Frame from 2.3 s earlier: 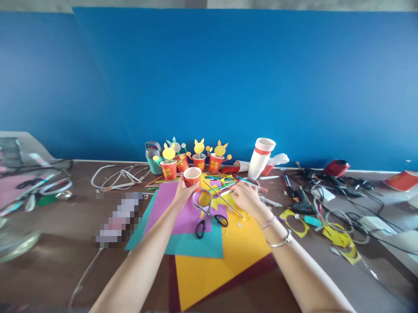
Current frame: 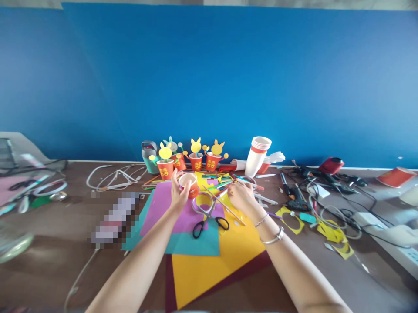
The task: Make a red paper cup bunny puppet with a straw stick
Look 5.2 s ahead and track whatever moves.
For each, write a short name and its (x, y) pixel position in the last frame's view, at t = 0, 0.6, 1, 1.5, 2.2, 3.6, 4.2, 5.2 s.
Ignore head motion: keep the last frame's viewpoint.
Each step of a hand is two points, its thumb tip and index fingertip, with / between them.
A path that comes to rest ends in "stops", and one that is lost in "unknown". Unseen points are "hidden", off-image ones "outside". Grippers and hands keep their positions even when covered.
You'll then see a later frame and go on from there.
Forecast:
bunch of green and white straws: hidden hidden hidden (211, 172) (212, 164) (211, 169) (213, 175) (215, 177)
left hand: (188, 180)/(179, 170) (184, 180)/(175, 171) (173, 177)/(172, 171) (182, 172)/(180, 165) (218, 168)/(220, 167) (210, 161)/(211, 159) (217, 165)/(218, 168) (222, 172)/(221, 173)
right hand: (232, 193)/(229, 193) (212, 178)/(211, 178) (213, 179)/(214, 174) (218, 174)/(224, 182) (215, 171)/(213, 177) (218, 176)/(218, 181) (243, 156)/(246, 162) (223, 169)/(219, 173)

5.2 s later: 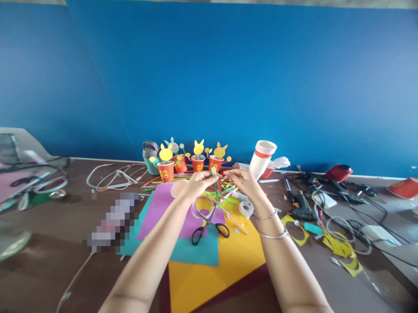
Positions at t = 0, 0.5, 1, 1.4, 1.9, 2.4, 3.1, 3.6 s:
bunch of green and white straws: (216, 183) (203, 176) (195, 170) (197, 171) (198, 172) (202, 174) (214, 183) (214, 183)
left hand: (224, 177)/(223, 178) (206, 162)/(205, 163) (198, 157)/(197, 158) (199, 158)/(199, 160) (201, 159)/(201, 160) (205, 163)/(205, 164) (218, 172)/(217, 174) (217, 170)/(216, 173)
right hand: (225, 173)/(221, 177) (238, 190)/(232, 191) (224, 191)/(223, 193) (226, 176)/(223, 176) (227, 190)/(225, 195) (228, 178)/(225, 180) (212, 183)/(217, 184) (213, 182)/(215, 184)

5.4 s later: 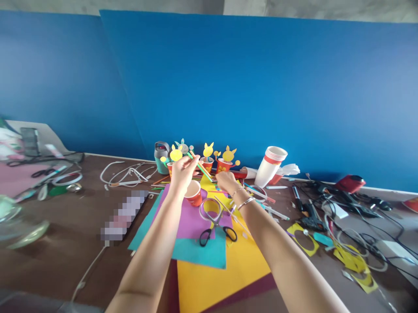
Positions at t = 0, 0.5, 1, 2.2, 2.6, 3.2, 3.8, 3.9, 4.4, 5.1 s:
bunch of green and white straws: (202, 169) (210, 174) (223, 191) (231, 192) (228, 199) (233, 201) (233, 201) (233, 201) (231, 201) (230, 207)
left hand: (202, 156)/(201, 160) (214, 161)/(211, 164) (234, 178)/(229, 182) (243, 182)/(240, 187) (242, 185)/(240, 189) (243, 184)/(243, 187) (242, 182)/(243, 184) (241, 181)/(243, 183) (239, 183)/(241, 183) (244, 188)/(242, 189)
right hand: (215, 184)/(216, 178) (256, 165)/(254, 166) (256, 163)/(249, 165) (231, 170)/(226, 174) (234, 172)/(230, 172) (233, 173)/(229, 174) (232, 173)/(226, 173) (232, 174)/(226, 173) (237, 171)/(226, 172) (231, 178)/(231, 180)

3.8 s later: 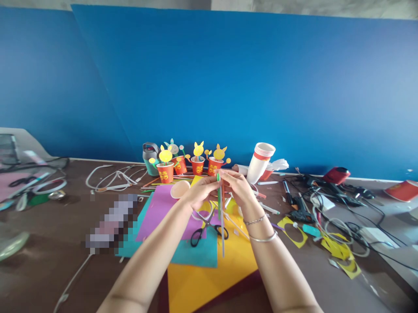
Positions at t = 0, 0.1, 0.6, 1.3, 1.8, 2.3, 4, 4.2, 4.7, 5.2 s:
bunch of green and white straws: (220, 200) (220, 200) (218, 200) (217, 206) (218, 201) (215, 201) (216, 200) (216, 200) (214, 194) (210, 186)
clear tape roll: (243, 210) (243, 210) (243, 210) (243, 210) (243, 210) (243, 210) (243, 210) (244, 210) (234, 190) (230, 188)
left hand: (228, 180)/(230, 182) (228, 180)/(230, 181) (226, 182)/(228, 181) (230, 186)/(230, 187) (234, 193)/(231, 189) (231, 181)/(230, 187) (231, 184)/(231, 190) (229, 185)/(230, 190) (234, 186)/(229, 185) (224, 181)/(221, 185)
right hand: (217, 172)/(213, 172) (217, 172)/(214, 172) (222, 169)/(214, 171) (217, 177)/(218, 179) (223, 170)/(225, 173) (226, 168)/(227, 171) (233, 191)/(234, 197) (242, 211)/(237, 207) (231, 193)/(229, 184) (227, 189)/(223, 191)

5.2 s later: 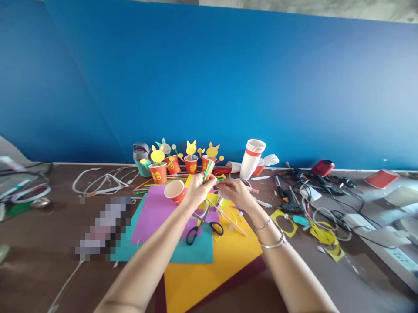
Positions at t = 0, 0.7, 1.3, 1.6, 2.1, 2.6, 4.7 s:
bunch of green and white straws: (204, 184) (205, 185) (215, 193) (217, 191) (218, 190) (218, 190) (223, 202)
clear tape roll: (223, 185) (243, 180) (236, 186) (236, 186) (236, 187) (237, 191) (235, 200)
left hand: (217, 178)/(215, 182) (219, 173)/(220, 178) (230, 182)/(228, 190) (230, 184)/(228, 192) (229, 187)/(226, 194) (229, 185)/(224, 196) (229, 210)/(228, 219)
right hand: (221, 186)/(217, 188) (237, 177)/(233, 177) (229, 176)/(228, 178) (229, 176)/(229, 180) (228, 178)/(229, 182) (229, 183)/(229, 171) (231, 201)/(223, 198)

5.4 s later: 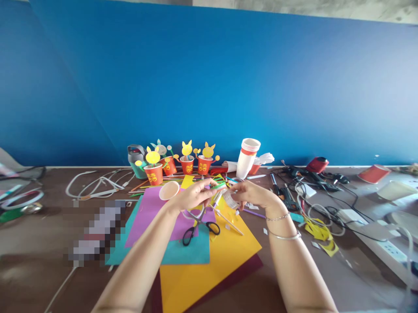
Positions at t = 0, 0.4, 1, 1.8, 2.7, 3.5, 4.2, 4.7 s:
bunch of green and white straws: (214, 189) (214, 187) (217, 192) (207, 197) (208, 191) (211, 186) (205, 193) (206, 191)
clear tape roll: (232, 200) (232, 201) (232, 199) hidden (220, 184) (225, 186) (223, 190) (223, 186)
left hand: (219, 191)/(218, 191) (222, 189)/(218, 194) (223, 196)/(221, 201) (220, 200)/(217, 209) (219, 189)/(215, 193) (221, 181)/(220, 184) (215, 176)/(212, 184) (215, 176)/(211, 183)

